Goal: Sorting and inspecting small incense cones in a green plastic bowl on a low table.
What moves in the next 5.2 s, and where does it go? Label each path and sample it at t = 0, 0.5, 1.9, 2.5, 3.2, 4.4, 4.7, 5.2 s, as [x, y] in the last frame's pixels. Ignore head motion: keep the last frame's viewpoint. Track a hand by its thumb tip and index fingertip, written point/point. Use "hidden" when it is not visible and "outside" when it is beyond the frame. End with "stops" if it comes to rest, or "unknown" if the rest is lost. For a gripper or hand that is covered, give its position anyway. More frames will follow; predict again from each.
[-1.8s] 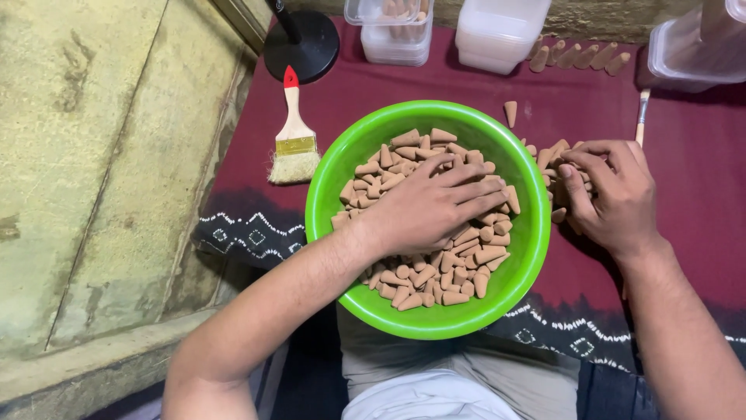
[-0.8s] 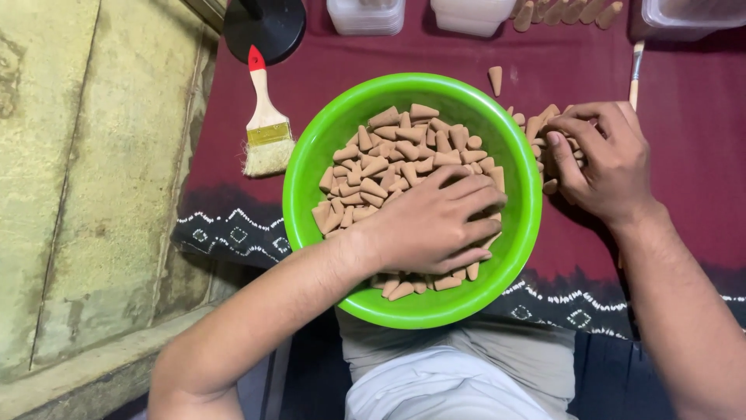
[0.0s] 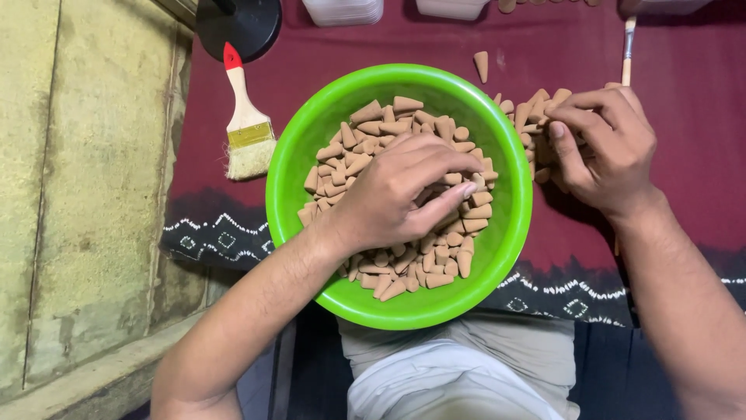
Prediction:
brown incense cone: [476, 181] [486, 206] hidden [624, 155] [627, 137] hidden hidden hidden
left hand: [476, 190]/[479, 173] [482, 222]/[482, 208] [451, 213]/[466, 162] [445, 191]/[457, 164] [424, 164]/[438, 145] [436, 148]/[448, 126] [436, 136]/[445, 121] [449, 159]/[455, 148]
right hand: [555, 120]/[555, 113] [490, 230]/[502, 211] [617, 98]/[616, 97] [655, 77]/[646, 82] [615, 152]/[623, 126] [564, 130]/[568, 121] [578, 119]/[583, 115] [570, 138]/[575, 134]

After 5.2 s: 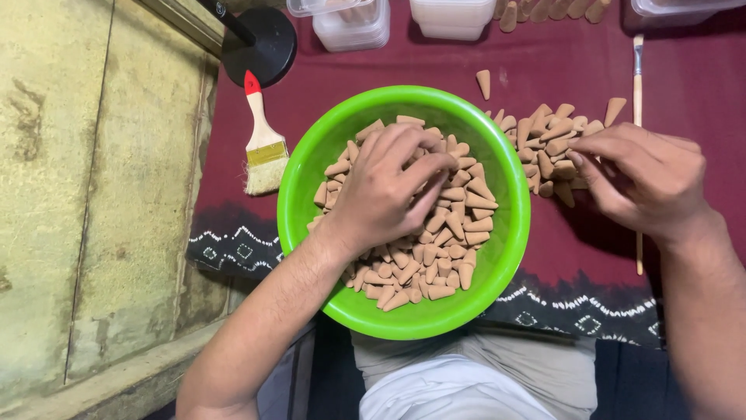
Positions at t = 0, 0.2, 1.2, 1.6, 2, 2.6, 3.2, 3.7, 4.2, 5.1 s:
brown incense cone: hidden hidden hidden hidden hidden [489, 213] [542, 132] stops
left hand: [446, 174]/[450, 164] [448, 197]/[456, 185] [473, 207]/[465, 198] [471, 207]/[482, 194] [476, 210]/[478, 202] [483, 238]/[470, 215] [354, 126]/[351, 133] [375, 174]/[385, 175] [374, 175]/[378, 173] [385, 188]/[374, 205]
right hand: [570, 151]/[575, 147] [570, 152]/[575, 146] [569, 153]/[568, 146] [566, 153]/[565, 148] [542, 199]/[554, 189] [506, 215]/[501, 203] [549, 139]/[560, 141] [555, 135]/[559, 138] stops

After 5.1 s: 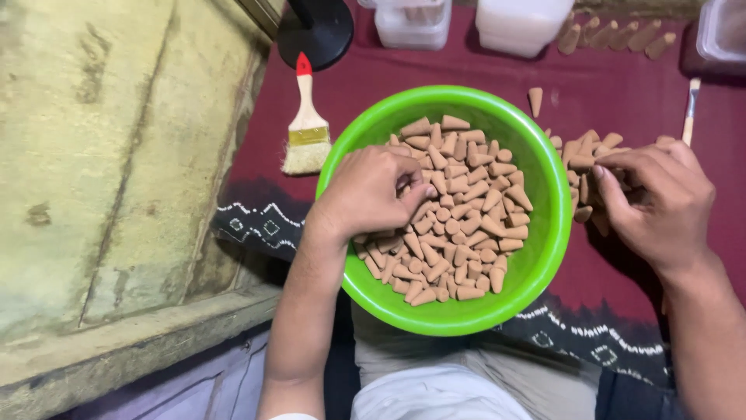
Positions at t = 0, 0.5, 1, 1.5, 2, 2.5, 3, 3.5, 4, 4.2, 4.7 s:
left hand: [428, 186]/[414, 201] [432, 174]/[427, 177] [440, 175]/[463, 171] [451, 181]/[460, 177] [426, 139]/[406, 157] [391, 97]/[376, 137] [386, 128]/[383, 124] [371, 107]/[372, 106] [376, 109]/[376, 107] [374, 109]/[376, 108] [376, 116]/[377, 113]
right hand: [601, 161]/[605, 166] [598, 165]/[601, 167] [497, 227]/[503, 195] [494, 204]/[500, 190] [614, 163]/[625, 158] [523, 195]/[526, 182] [416, 271]/[400, 236] [377, 245]/[371, 230] [387, 234]/[384, 222] [390, 231]/[381, 221] [381, 237]/[373, 227]

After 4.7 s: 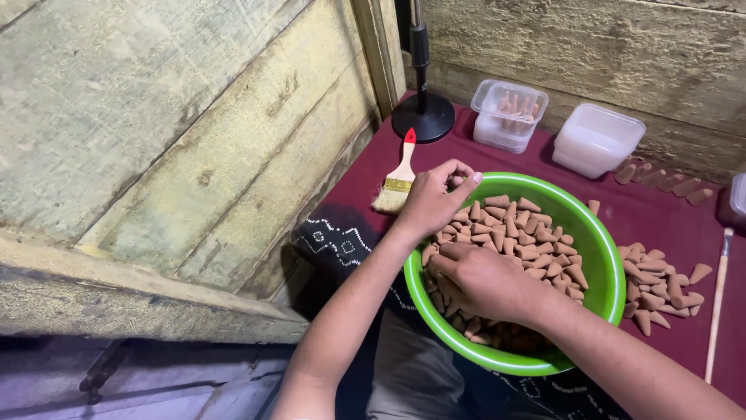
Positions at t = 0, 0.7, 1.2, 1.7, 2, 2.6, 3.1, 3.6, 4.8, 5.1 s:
left hand: [476, 184]/[476, 183] [476, 185]/[476, 185] [504, 232]/[514, 216] [502, 244]/[510, 228] [502, 242]/[504, 226] [504, 244]/[499, 226] [500, 227]/[504, 216] [496, 237]/[491, 221] [498, 237]/[494, 223] [503, 238]/[494, 226]
right hand: [446, 282]/[443, 271] [456, 265]/[453, 256] [522, 236]/[523, 222] [524, 241]/[521, 222] [526, 242]/[525, 224] [527, 240]/[522, 226] [527, 244]/[517, 229] [541, 246]/[518, 227] [514, 255]/[517, 242] [514, 257]/[511, 244]

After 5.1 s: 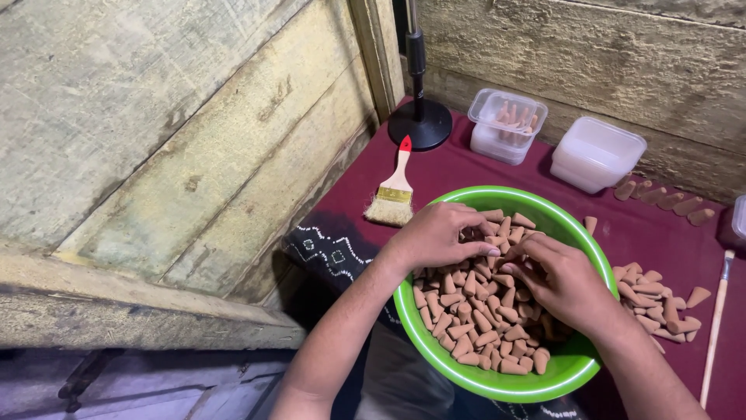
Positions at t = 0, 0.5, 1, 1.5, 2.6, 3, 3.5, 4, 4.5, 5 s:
left hand: [498, 254]/[490, 241] [484, 242]/[490, 231] [485, 248]/[472, 237] [493, 264]/[493, 232] [484, 248]/[503, 243] [492, 244]/[499, 242] [495, 239]/[499, 239] [494, 237]/[485, 240] [496, 223]/[478, 235] [496, 242]/[490, 240]
right hand: [510, 273]/[507, 260] [515, 264]/[518, 250] [514, 264]/[511, 245] [545, 270]/[512, 246] [506, 267]/[502, 250] [505, 268]/[504, 256] [506, 270]/[506, 258] [504, 269]/[504, 256] [503, 271]/[502, 259] [507, 267]/[504, 253]

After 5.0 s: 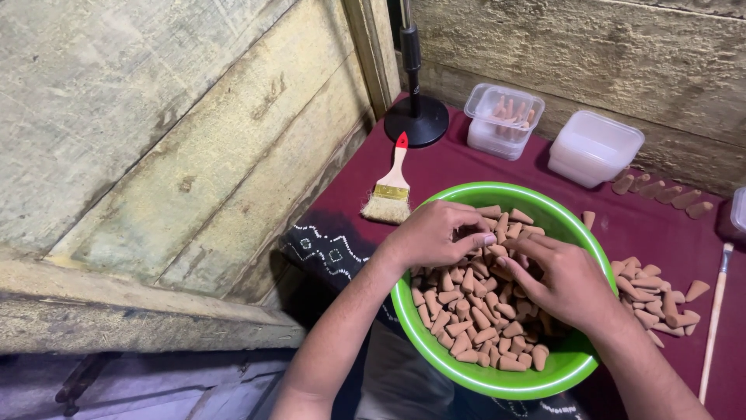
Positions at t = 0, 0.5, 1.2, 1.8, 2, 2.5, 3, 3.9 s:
right hand: [505, 263]/[502, 249] [504, 262]/[501, 251] [529, 246]/[510, 233] [525, 246]/[513, 237] [520, 253]/[517, 230] [516, 257]/[512, 242] [516, 258]/[521, 249] [522, 246]/[527, 238]

